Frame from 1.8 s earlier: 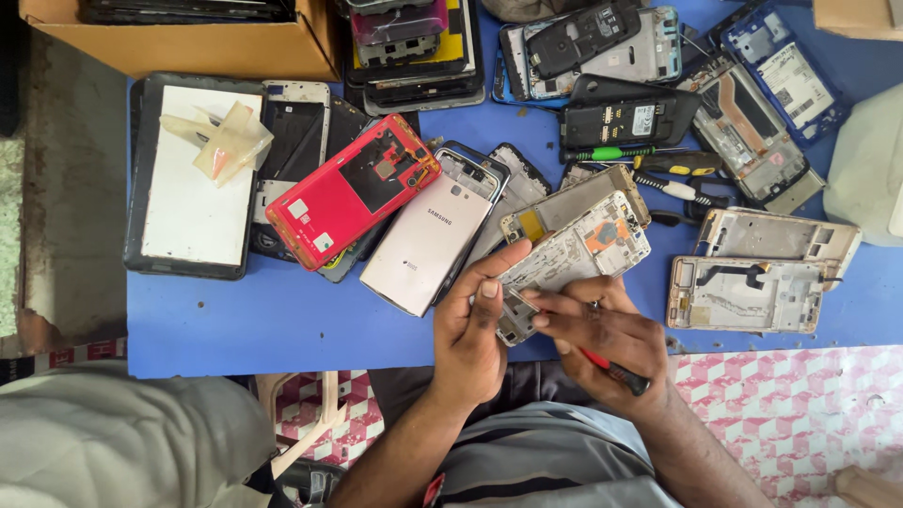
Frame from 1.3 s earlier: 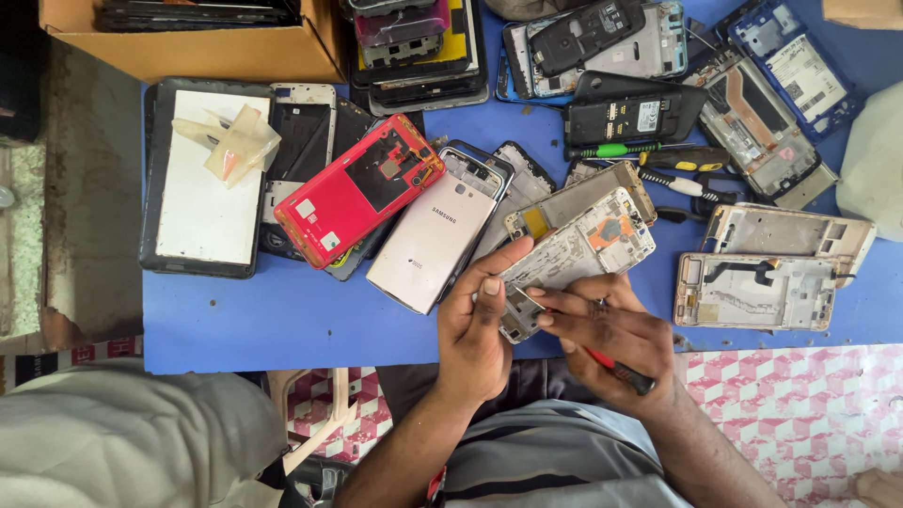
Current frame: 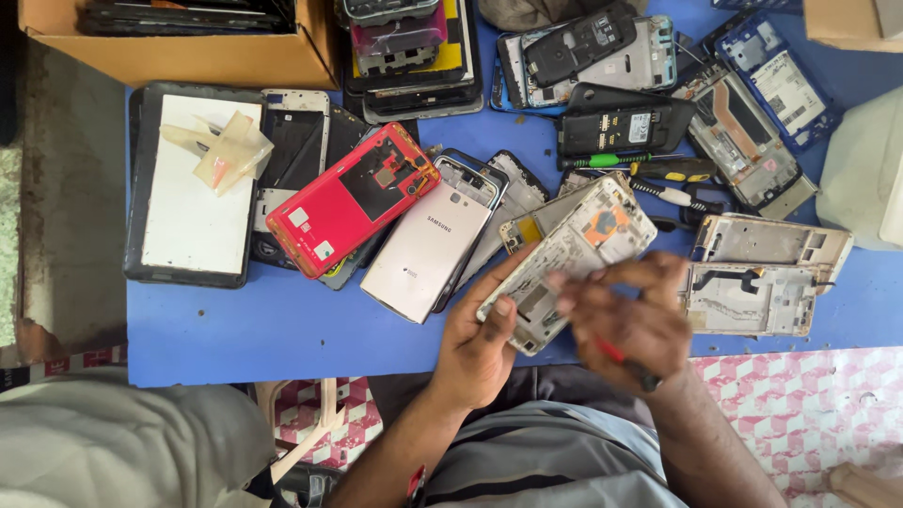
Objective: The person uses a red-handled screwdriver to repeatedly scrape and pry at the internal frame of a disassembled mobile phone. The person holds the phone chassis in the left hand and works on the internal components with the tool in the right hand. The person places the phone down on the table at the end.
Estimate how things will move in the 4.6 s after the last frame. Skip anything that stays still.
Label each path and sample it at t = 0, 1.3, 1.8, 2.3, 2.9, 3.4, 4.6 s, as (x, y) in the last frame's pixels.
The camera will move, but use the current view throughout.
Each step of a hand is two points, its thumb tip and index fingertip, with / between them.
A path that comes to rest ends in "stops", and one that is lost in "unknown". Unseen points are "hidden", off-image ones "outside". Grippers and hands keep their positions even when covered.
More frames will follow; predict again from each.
silver phone chassis with orange patch: (567, 262) (553, 284) (551, 282) stops
red-handled screwdriver: (601, 340) (610, 344) (606, 353) (612, 344) (606, 349) (585, 361) (595, 354)
right hand: (578, 307)/(569, 297) (583, 317)/(576, 306) (577, 320)/(572, 315) (580, 323)/(578, 312) (580, 326)/(574, 310) (564, 332)/(559, 318) (572, 328)/(564, 309)

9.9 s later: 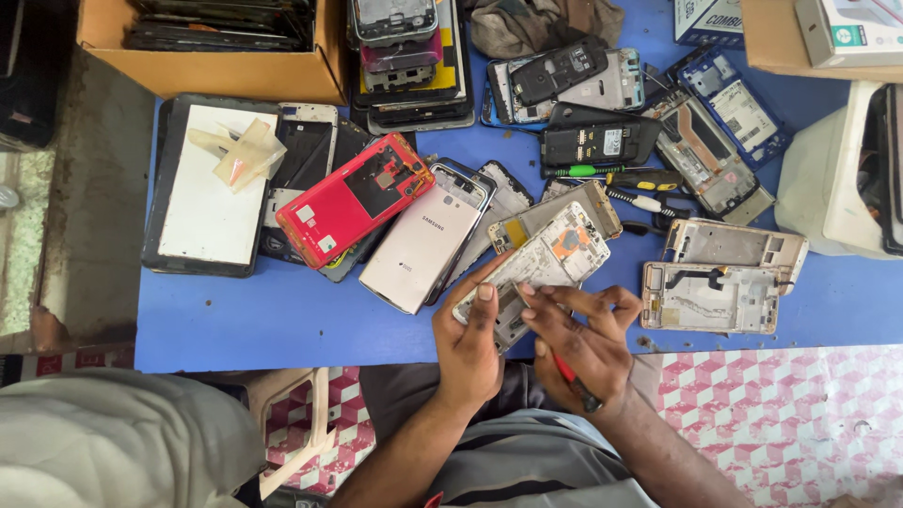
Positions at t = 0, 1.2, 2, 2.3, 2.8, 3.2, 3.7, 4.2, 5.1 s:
red-handled screwdriver: (556, 354) (546, 368) (559, 362) (557, 356) (529, 382) (531, 381) (531, 384) (544, 371) (553, 373)
left hand: (486, 287)/(509, 259) (477, 287)/(510, 259) (471, 294)/(506, 266) (473, 292)/(507, 264) (474, 291)/(506, 257) (470, 295)/(506, 258) stops
right hand: (547, 327)/(537, 307) (530, 337)/(524, 322) (543, 331)/(534, 318) (539, 336)/(533, 316) (522, 346)/(515, 330) (522, 348)/(513, 333) (523, 345)/(513, 333) (526, 348)/(517, 333) (539, 341)/(526, 334)

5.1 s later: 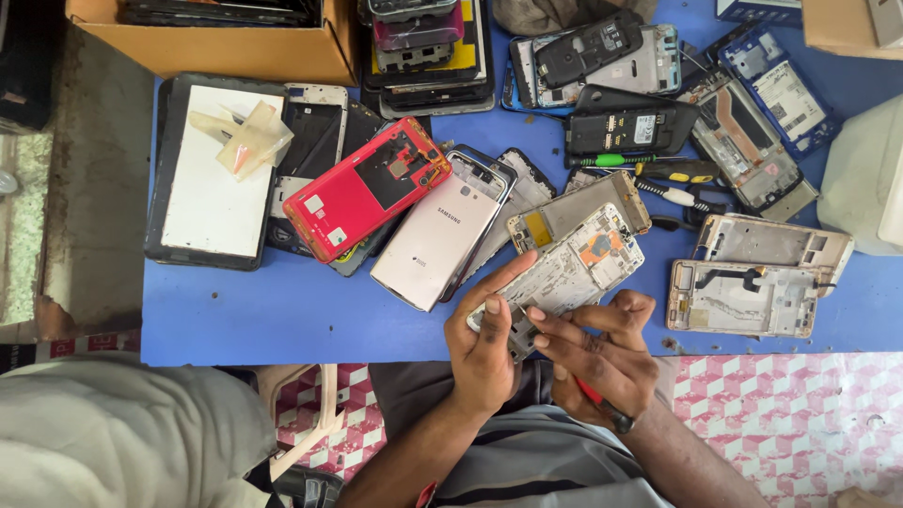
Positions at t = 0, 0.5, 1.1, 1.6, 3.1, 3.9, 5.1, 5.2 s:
silver phone chassis with orange patch: (557, 281) (556, 278) (555, 278) (556, 275) (549, 269) stops
red-handled screwdriver: (577, 378) (586, 363) (588, 359) (584, 360) (571, 359) stops
right hand: (561, 343)/(549, 336) (567, 331)/(558, 324) (563, 333)/(554, 323) (562, 336)/(553, 324) (548, 331)/(538, 324) (553, 332)/(543, 316) (549, 334)/(537, 321) (551, 332)/(537, 321)

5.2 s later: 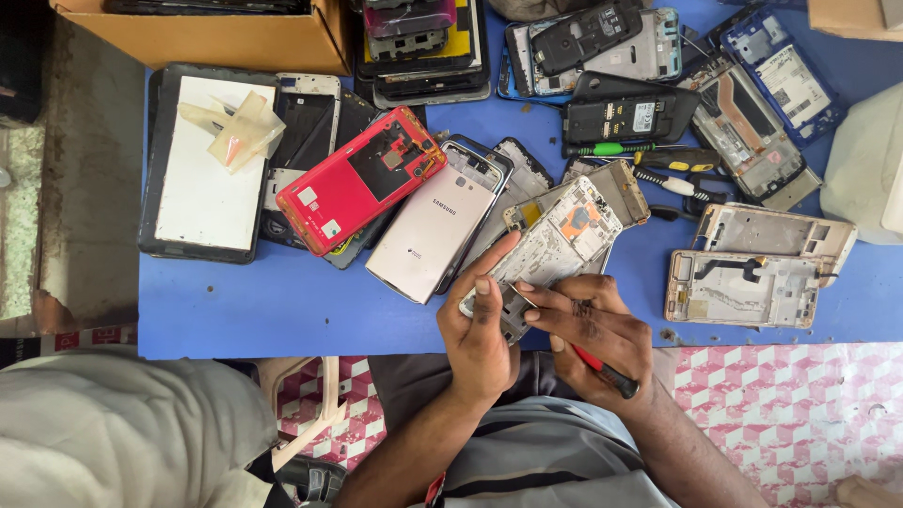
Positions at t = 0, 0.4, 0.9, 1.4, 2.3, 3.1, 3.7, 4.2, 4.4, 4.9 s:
silver phone chassis with orange patch: (543, 257) (542, 258) (551, 258) (565, 252) (570, 251) (568, 249) (575, 251) (572, 251) stops
red-handled screwdriver: (574, 346) (574, 346) (575, 344) (573, 344) (671, 315) (631, 302) (604, 316) (602, 321) (593, 330) (604, 335)
left hand: (479, 280)/(515, 241) (476, 279)/(511, 239) (487, 276)/(521, 238) (477, 276)/(531, 235) (484, 274)/(543, 237) (479, 260)/(544, 224) (484, 267)/(538, 222) (493, 270)/(540, 222) (498, 275)/(537, 227) (506, 281)/(537, 227)
right hand: (550, 325)/(536, 314) (549, 327)/(536, 311) (552, 327)/(540, 309) (551, 327)/(551, 302) (673, 361)/(691, 294) (597, 273)/(602, 255) (584, 278)/(588, 266) (578, 283)/(582, 266) (582, 289)/(583, 286) (579, 295)/(584, 282)

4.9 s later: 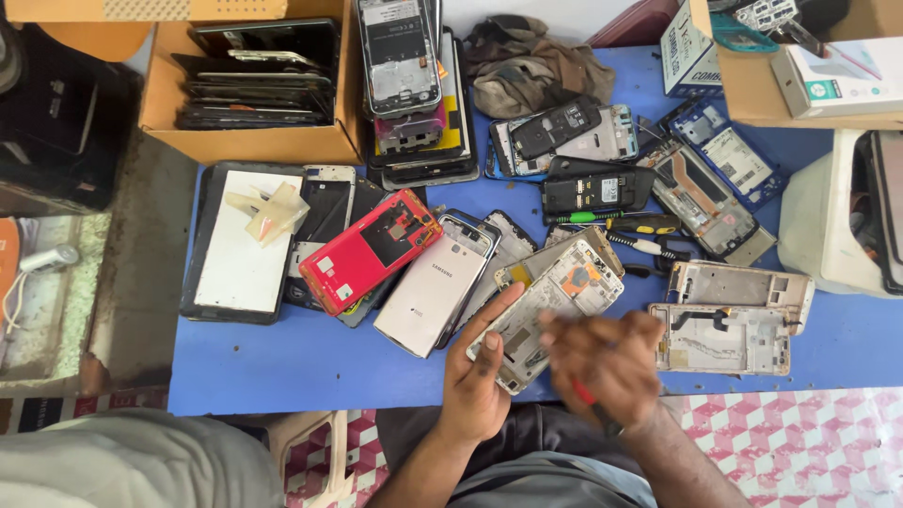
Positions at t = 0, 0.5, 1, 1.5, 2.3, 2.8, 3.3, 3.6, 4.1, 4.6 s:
red-handled screwdriver: (578, 382) (598, 374) (596, 380) (578, 391) (598, 378) (584, 389) (557, 402) (550, 403) (568, 400) (583, 381)
left hand: (491, 336)/(519, 290) (497, 344)/(521, 296) (491, 343)/(518, 295) (486, 342)/(514, 296) (482, 342)/(513, 297) (480, 340)/(513, 296) (461, 346)/(517, 295) (460, 346)/(518, 293) (465, 342)/(530, 293) (473, 362)/(535, 297)
right hand: (556, 348)/(556, 335) (570, 338)/(566, 335) (566, 347)/(565, 335) (568, 346)/(565, 356) (566, 349)/(560, 344) (553, 355)/(548, 349) (530, 373)/(525, 366) (522, 373)/(519, 372) (533, 391)/(537, 368) (522, 396)/(543, 366)

